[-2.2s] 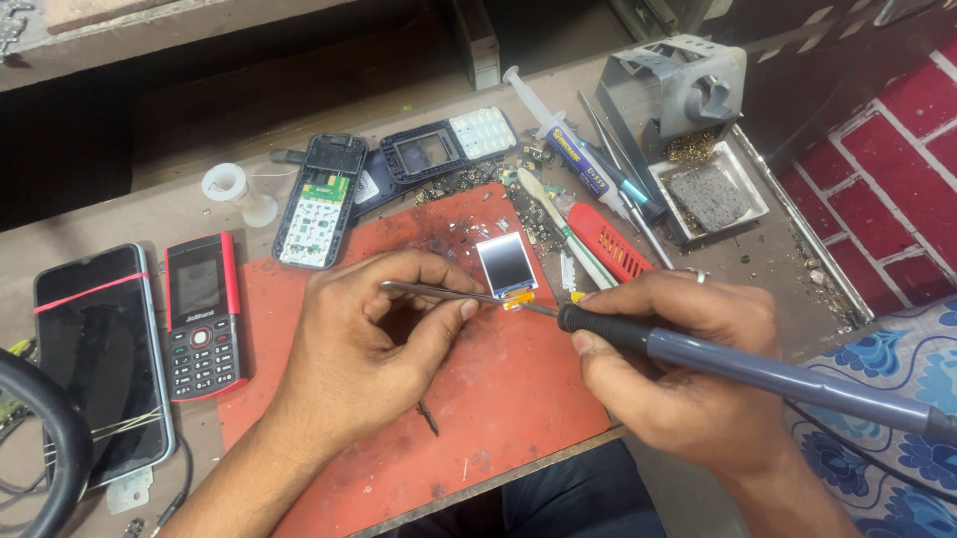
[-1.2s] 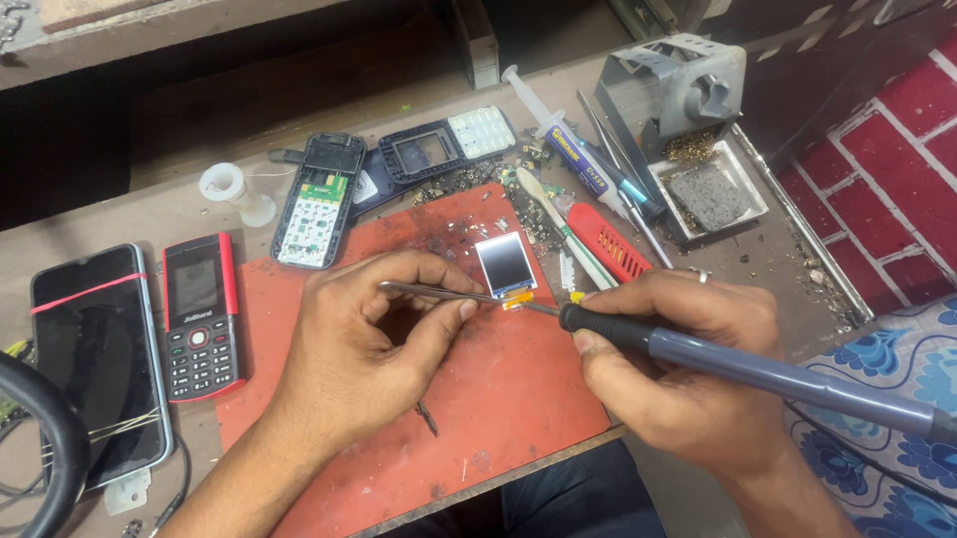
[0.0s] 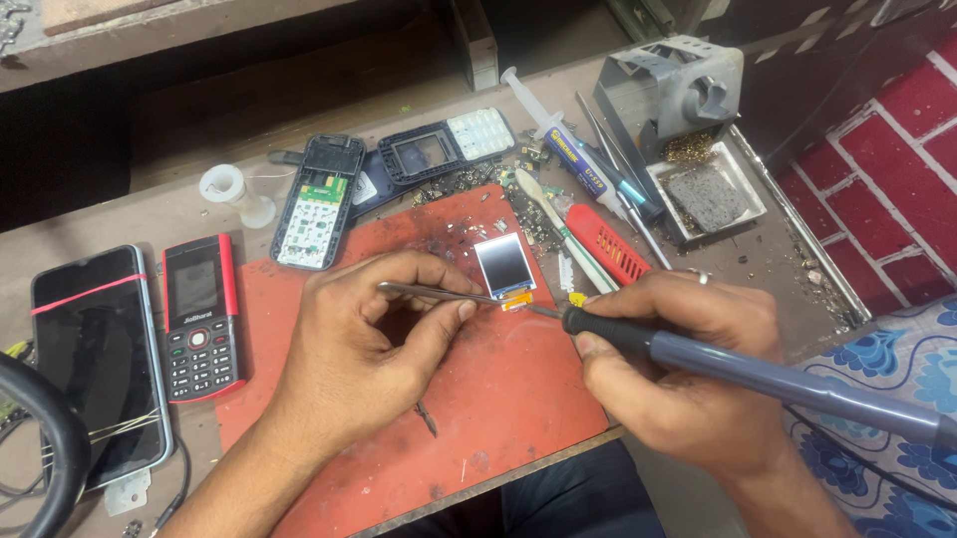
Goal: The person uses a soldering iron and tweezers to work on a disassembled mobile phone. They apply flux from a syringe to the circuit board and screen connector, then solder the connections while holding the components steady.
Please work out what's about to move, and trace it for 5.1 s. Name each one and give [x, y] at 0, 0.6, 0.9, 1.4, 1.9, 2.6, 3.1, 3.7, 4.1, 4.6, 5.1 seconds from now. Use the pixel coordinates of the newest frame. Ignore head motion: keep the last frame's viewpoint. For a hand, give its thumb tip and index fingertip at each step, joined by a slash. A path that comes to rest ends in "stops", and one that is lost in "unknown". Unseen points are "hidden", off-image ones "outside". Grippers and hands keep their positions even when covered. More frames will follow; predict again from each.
blue and black soldering iron: [739, 369] [738, 368] [734, 372] [737, 376] [738, 376] [737, 376] [737, 377] [735, 377] [733, 373] [728, 372] [795, 393]
metal tweezers: [434, 293] [434, 293] [434, 291] [436, 294] [434, 294] [435, 292] [435, 293] [436, 294] [435, 294] [436, 294] [406, 287]
left hand: [459, 308]/[465, 292] [459, 308]/[462, 293] [458, 309]/[463, 293] [462, 307]/[465, 292] [461, 307]/[466, 290] [462, 309]/[465, 294] [462, 309]/[465, 294] [464, 309]/[466, 294] [462, 309]/[468, 294] [461, 311]/[467, 296] [433, 295]/[436, 272]
right hand: [589, 336]/[598, 311] [588, 333]/[596, 307] [589, 337]/[598, 315] [587, 336]/[595, 311] [588, 338]/[594, 317] [591, 334]/[596, 312] [591, 333]/[597, 312] [588, 338]/[597, 317] [587, 337]/[592, 312] [588, 341]/[588, 314] [637, 326]/[639, 293]

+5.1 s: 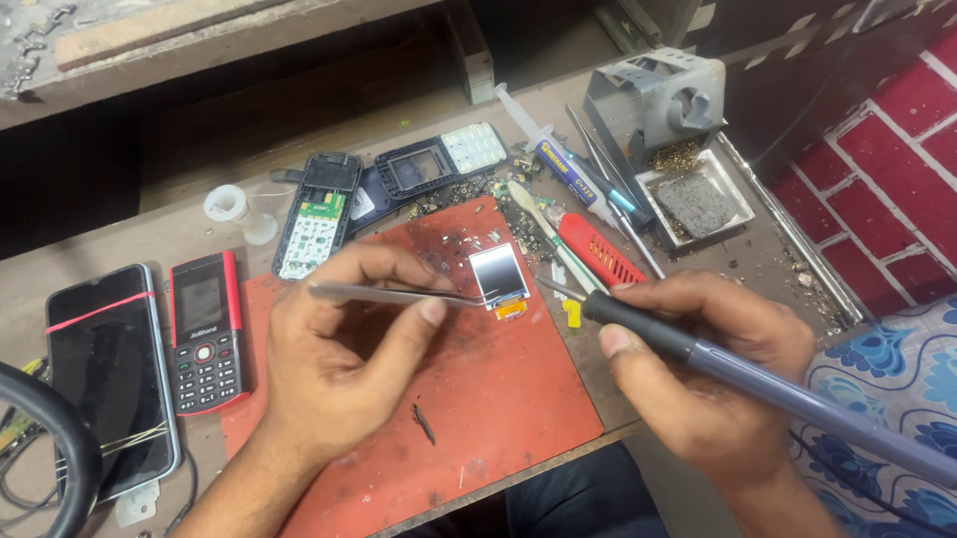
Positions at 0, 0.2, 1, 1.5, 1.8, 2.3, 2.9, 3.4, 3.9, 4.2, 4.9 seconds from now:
blue and black soldering iron: [770, 389] [784, 388] [817, 373] [817, 374] [814, 372] [814, 371] [812, 370] [812, 372] [812, 371] [813, 372] [799, 370]
metal tweezers: [396, 296] [357, 272] [497, 267] [475, 282] [468, 298] [464, 284] [464, 285] [467, 283] [427, 247] [404, 232] [454, 236]
left hand: [423, 303]/[425, 281] [391, 282]/[420, 266] [476, 307]/[530, 256] [472, 276]/[482, 275] [458, 297]/[486, 288] [482, 325]/[482, 272] [487, 322]/[486, 269] [484, 319]/[489, 265] [437, 272]/[452, 226] [425, 242]/[429, 233] [470, 268]/[476, 255]
right hand: [620, 329]/[620, 296] [628, 330]/[631, 298] [660, 304]/[666, 274] [663, 303]/[667, 272] [663, 303]/[666, 273] [661, 301]/[664, 271] [660, 301]/[666, 271] [658, 303]/[665, 273] [662, 303]/[667, 272] [660, 303]/[666, 273] [643, 311]/[648, 276]

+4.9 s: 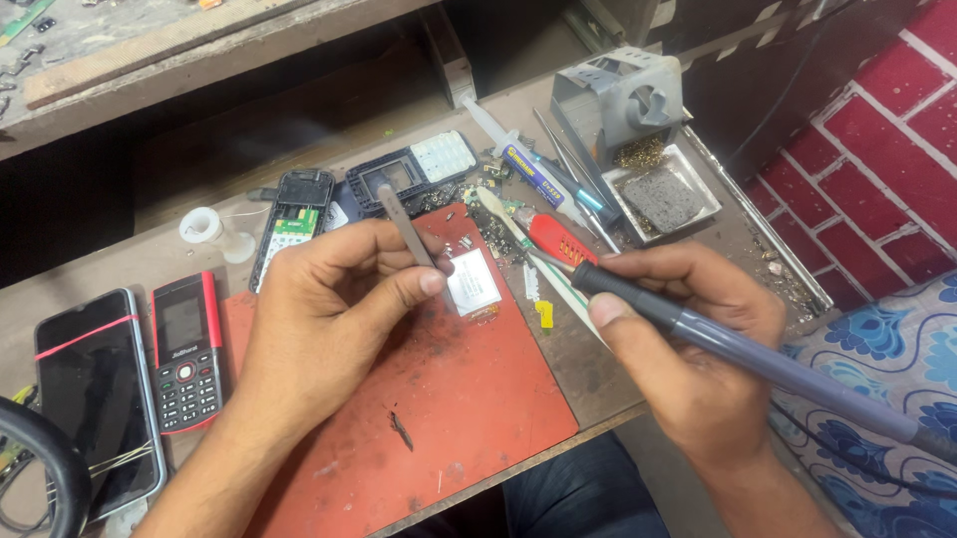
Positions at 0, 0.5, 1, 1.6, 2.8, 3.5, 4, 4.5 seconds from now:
blue and black soldering iron: [754, 357] [730, 353] [715, 348] [683, 351] [667, 344] stops
metal tweezers: [416, 244] [422, 269] [420, 267] [419, 272] [414, 272] stops
left hand: [432, 273]/[438, 261] [440, 284]/[421, 299] [442, 287]/[420, 300] [441, 290]/[417, 306] [439, 292]/[415, 310] [439, 291]/[412, 312] stops
right hand: [604, 307]/[608, 272] [585, 310]/[589, 273] [582, 308]/[586, 270] [550, 340]/[548, 307] [538, 338]/[536, 310] stops

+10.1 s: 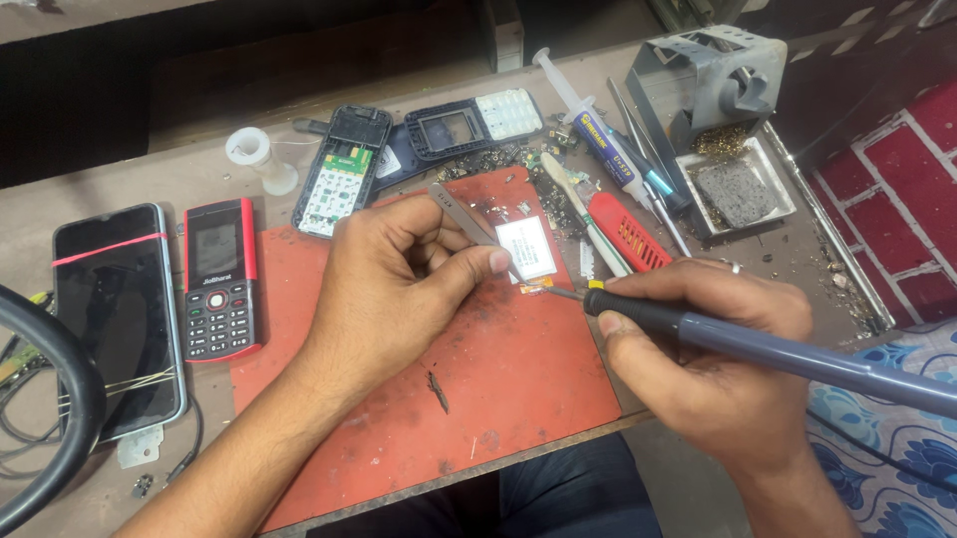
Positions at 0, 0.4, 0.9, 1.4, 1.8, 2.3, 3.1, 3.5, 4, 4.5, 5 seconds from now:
blue and black soldering iron: [766, 350] [761, 350] [761, 349] [763, 350] [773, 350] [776, 355] [774, 356] [774, 354] [774, 356] [783, 367] [829, 374]
metal tweezers: [473, 229] [473, 228] [473, 227] [472, 227] [475, 227] [474, 229] [471, 229] [475, 229] [479, 229] [480, 232] [443, 187]
left hand: [497, 256]/[457, 278] [497, 256]/[464, 276] [497, 256]/[464, 278] [496, 256]/[462, 279] [496, 256]/[459, 278] [499, 257]/[465, 277] [498, 255]/[463, 276] [497, 256]/[466, 276] [502, 259]/[471, 279] [501, 258]/[466, 280] [449, 213]/[476, 207]
right hand: [613, 318]/[617, 289] [613, 319]/[616, 291] [613, 320]/[619, 289] [618, 318]/[621, 291] [619, 316]/[621, 289] [617, 317]/[623, 293] [616, 317]/[621, 291] [619, 316]/[624, 289] [620, 320]/[624, 294] [625, 322]/[627, 294] [664, 312]/[668, 280]

